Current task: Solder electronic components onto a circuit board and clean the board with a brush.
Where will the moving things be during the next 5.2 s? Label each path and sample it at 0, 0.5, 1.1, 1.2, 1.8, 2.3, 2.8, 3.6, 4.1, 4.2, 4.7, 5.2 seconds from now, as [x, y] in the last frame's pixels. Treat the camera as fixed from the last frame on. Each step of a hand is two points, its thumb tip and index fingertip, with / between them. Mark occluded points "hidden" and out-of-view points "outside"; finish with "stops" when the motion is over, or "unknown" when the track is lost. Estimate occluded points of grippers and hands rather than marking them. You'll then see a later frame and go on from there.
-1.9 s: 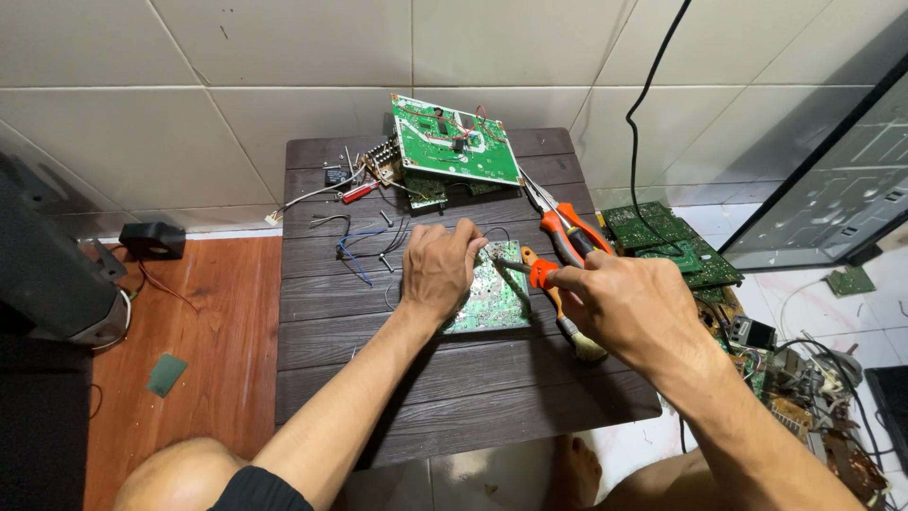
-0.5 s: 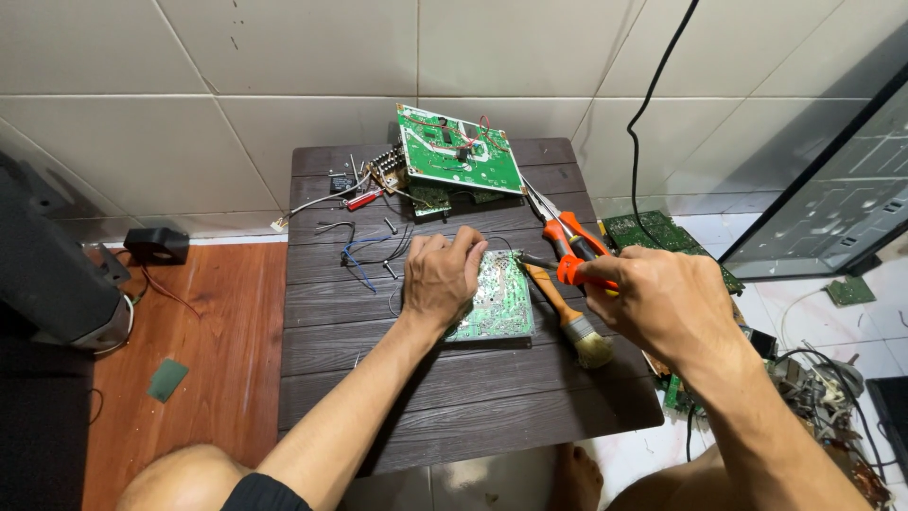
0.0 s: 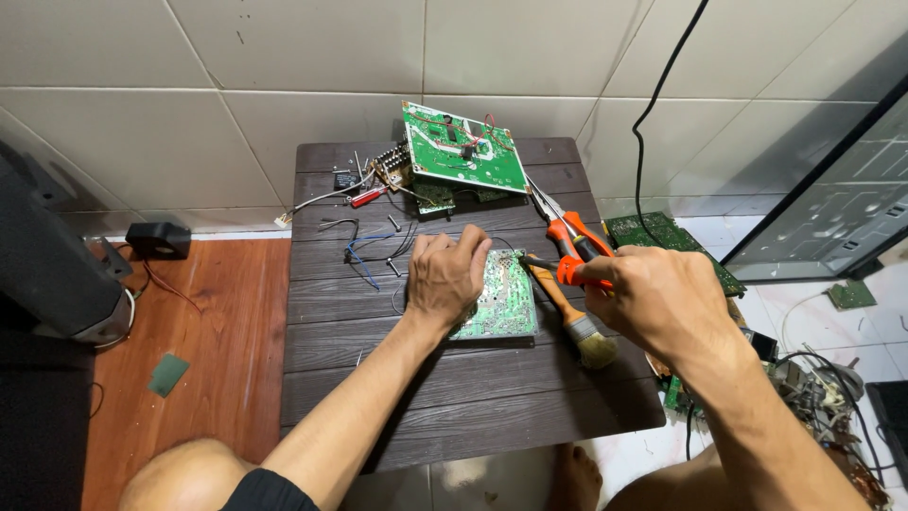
orange soldering iron: [572, 270] [573, 268] [578, 266] [585, 255] [619, 233] [573, 274] [584, 270] [557, 264] [538, 274] [537, 274] [581, 258] [548, 278]
short thin black wire: [501, 237] [500, 240] [499, 233] [497, 229] [436, 260] [432, 278] [431, 260] [492, 303] [486, 303] [489, 304] [496, 310] [527, 321]
left hand: [488, 244]/[480, 251] [486, 244]/[480, 250] [482, 238]/[477, 247] [478, 235]/[475, 244] [419, 270]/[420, 270] [411, 289]/[408, 291] [425, 293]/[420, 292] [490, 310]/[477, 304] [513, 335]/[502, 334] [515, 336]/[504, 332] [501, 318]/[500, 333] [521, 338]/[523, 315]
right hand: [584, 289]/[584, 282] [591, 286]/[582, 279] [597, 283]/[595, 272] [603, 276]/[603, 262] [640, 260]/[625, 233] [621, 307]/[598, 288] [607, 341]/[596, 291] [522, 339]/[553, 300] [526, 325]/[551, 307] [526, 323]/[552, 309] [560, 295]/[590, 289] [532, 319]/[558, 312]

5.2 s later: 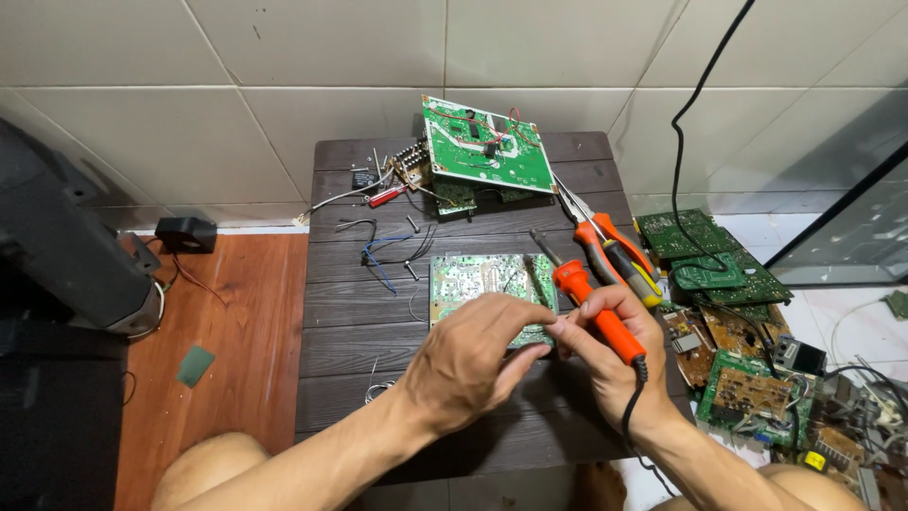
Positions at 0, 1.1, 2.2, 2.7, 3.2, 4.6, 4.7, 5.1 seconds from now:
orange soldering iron: [575, 280] [571, 271] [574, 273] [644, 215] [753, 171] [587, 250] [566, 263] [548, 281]
short thin black wire: [550, 326] [529, 323] [537, 328] hidden hidden hidden hidden hidden
left hand: [544, 345]/[547, 321] [513, 323]/[512, 321] [531, 333]/[529, 328] [460, 270]/[458, 278] [415, 283]/[415, 304] [438, 282]/[441, 281] stops
right hand: [556, 323]/[585, 317] [551, 336]/[572, 324] [553, 336]/[574, 331] [622, 265]/[624, 245] [757, 192]/[770, 171] [586, 273]/[574, 254] [577, 283]/[561, 264] [560, 300]/[552, 274]

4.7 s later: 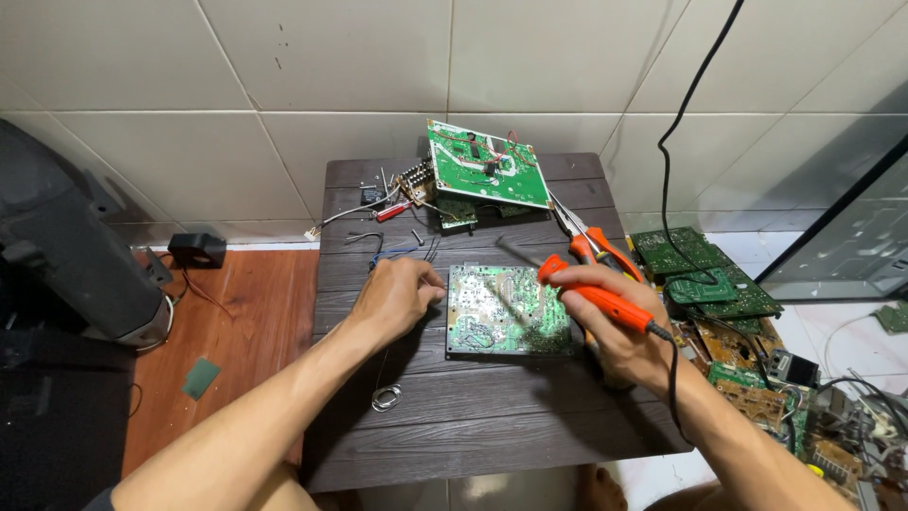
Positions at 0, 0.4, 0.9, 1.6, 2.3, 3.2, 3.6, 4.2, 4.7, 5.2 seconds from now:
orange soldering iron: [556, 273] [540, 289] [522, 310] [515, 315] stops
right hand: [566, 290]/[551, 273] [551, 306]/[544, 283] [536, 326]/[520, 306] [530, 332]/[510, 314] stops

